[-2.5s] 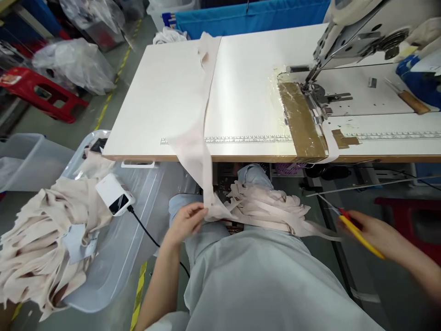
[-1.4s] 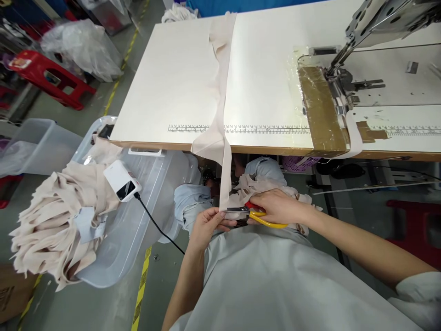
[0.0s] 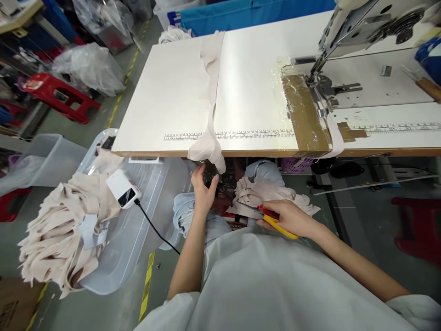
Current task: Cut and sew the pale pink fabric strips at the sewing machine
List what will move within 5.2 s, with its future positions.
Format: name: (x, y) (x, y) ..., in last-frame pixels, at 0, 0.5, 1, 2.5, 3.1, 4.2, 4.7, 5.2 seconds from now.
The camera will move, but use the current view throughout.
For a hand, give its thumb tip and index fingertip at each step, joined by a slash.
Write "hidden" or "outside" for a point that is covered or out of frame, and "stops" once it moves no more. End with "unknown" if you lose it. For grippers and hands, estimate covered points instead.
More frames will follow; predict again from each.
red and yellow scissors: (269, 218) (275, 215) (268, 212) (256, 210) (255, 211) (311, 209) (308, 213) (304, 217)
pale pink fabric strip: (210, 115) (195, 131) (192, 138) (195, 140) (195, 138) (227, 185) (288, 203) (264, 204)
pale pink fabric strip: hidden hidden hidden hidden hidden (224, 50) (219, 99) (221, 110)
left hand: (215, 176)/(205, 165) (195, 196)/(195, 197) (224, 203)/(224, 212) (226, 203)/(227, 209) (231, 204)/(229, 213) (214, 101)/(209, 94) (186, 128)/(190, 138) (223, 200)/(224, 204)
right hand: (257, 219)/(274, 218) (258, 214)/(277, 215) (250, 214)/(269, 213) (247, 218)/(264, 210) (247, 218)/(263, 210) (288, 207)/(281, 206) unknown

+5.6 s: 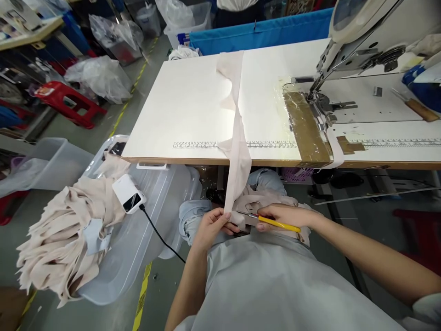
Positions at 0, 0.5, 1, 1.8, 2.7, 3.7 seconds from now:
red and yellow scissors: (267, 220) (259, 217) (259, 218) (268, 223) (278, 220) (267, 222)
pale pink fabric strip: (238, 124) (238, 121) (238, 119) (238, 115) (188, 146) (198, 144)
left hand: (233, 212)/(233, 218) (230, 210)/(231, 216) (231, 211)/(232, 217) (221, 190)/(212, 180) (237, 212)/(236, 217) (237, 211)/(238, 218)
right hand: (255, 224)/(272, 223) (249, 225)/(265, 218) (250, 224)/(266, 218) (255, 225)/(273, 223) (262, 223)/(281, 222) (255, 229)/(274, 221)

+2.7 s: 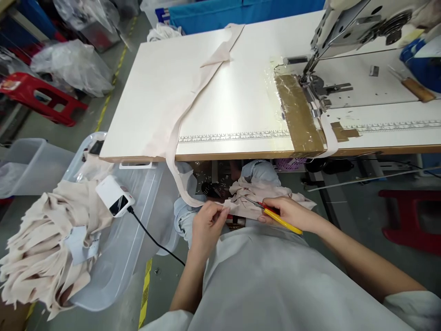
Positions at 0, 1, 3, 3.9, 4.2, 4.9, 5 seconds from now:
red and yellow scissors: (271, 214) (260, 216) (306, 220) (253, 212) (253, 212) (271, 217) (274, 216)
pale pink fabric strip: (172, 143) (184, 139) (260, 205) (256, 192) (256, 190) (262, 195) hidden
left hand: (230, 209)/(229, 214) (229, 208)/(231, 214) (220, 207)/(221, 211) (224, 209)/(226, 214) (225, 209)/(226, 214) (215, 174)/(211, 171) (216, 175)/(215, 179)
right hand: (255, 219)/(274, 215) (249, 224)/(268, 215) (290, 220)/(302, 221) (245, 219)/(261, 213) (244, 219)/(259, 214) (255, 219)/(274, 217) (257, 217)/(277, 216)

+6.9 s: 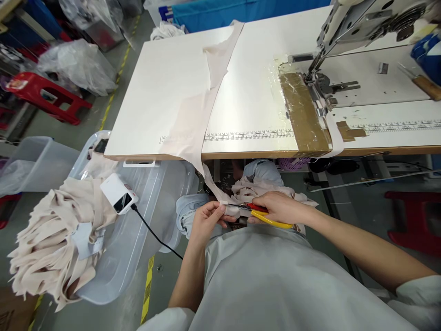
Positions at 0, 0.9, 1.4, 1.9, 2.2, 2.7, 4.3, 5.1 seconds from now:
red and yellow scissors: (258, 212) (275, 206) outside (321, 227) (266, 222) (257, 216) (280, 214) (265, 217)
pale pink fabric strip: (193, 129) (194, 125) (269, 199) (265, 206) (264, 202) (259, 195) (262, 197) hidden
pale pink fabric strip: hidden hidden (217, 57) (226, 113) (227, 113) (228, 113) hidden (194, 138)
left hand: (228, 204)/(228, 210) (238, 165)/(235, 165) (203, 104)/(205, 110) (224, 212)/(224, 214) (230, 213)/(229, 217) (229, 212)/(228, 216) unknown
right hand: (247, 220)/(266, 211) (259, 208)/(266, 210) (413, 208)/(413, 222) (303, 228)/(312, 230) (255, 231)/(272, 227) (247, 224)/(265, 218) (264, 215)/(281, 216) (252, 225)/(268, 220)

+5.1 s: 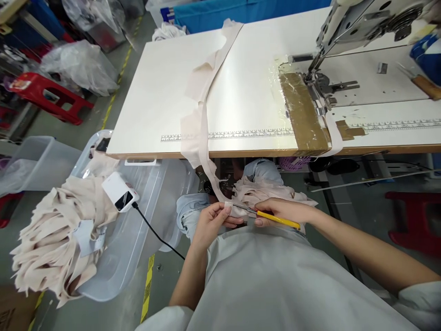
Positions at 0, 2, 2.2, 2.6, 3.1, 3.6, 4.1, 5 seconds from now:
red and yellow scissors: (265, 215) hidden (408, 235) (268, 218) (253, 212) (252, 212) (250, 210) (287, 205)
pale pink fabric strip: (195, 136) (298, 210) (290, 216) (259, 201) (257, 193) (257, 190) (257, 188) (259, 198)
pale pink fabric strip: hidden (204, 99) (206, 109) (204, 110) (204, 109) (204, 110) (205, 108) (195, 151)
left hand: (234, 206)/(235, 211) (194, 142)/(192, 148) (211, 196)/(209, 199) (226, 209)/(226, 213) (226, 209)/(225, 214) (226, 209)/(225, 214) (227, 209)/(226, 214) (215, 210)/(216, 210)

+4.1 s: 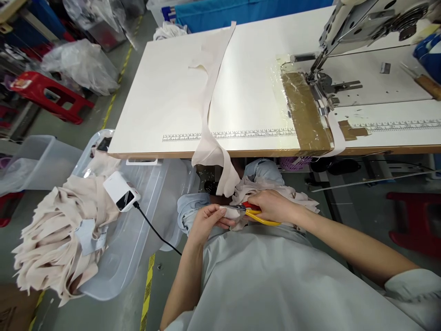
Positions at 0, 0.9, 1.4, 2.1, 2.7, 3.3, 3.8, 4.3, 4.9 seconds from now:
red and yellow scissors: (251, 211) (288, 205) (279, 214) (268, 213) (264, 212) (268, 210) (296, 212) (324, 214) (265, 208)
pale pink fabric strip: (258, 188) (260, 198) hidden hidden hidden hidden hidden hidden hidden
pale pink fabric strip: (206, 109) (196, 151) (251, 208) (242, 210) (242, 209) (249, 207) (316, 192) (266, 197) (257, 195)
left hand: (228, 209)/(227, 214) (216, 211)/(217, 210) (241, 206)/(241, 212) (238, 204)/(236, 210) (236, 204)/(234, 211) (246, 206)/(242, 207) (212, 197)/(213, 196) (214, 194)/(224, 203) (252, 203)/(248, 202)
right hand: (245, 216)/(258, 212) (270, 209)/(285, 211) (264, 219)/(278, 216) (255, 220)/(274, 214) (254, 219)/(275, 213) (249, 214)/(262, 210) unknown

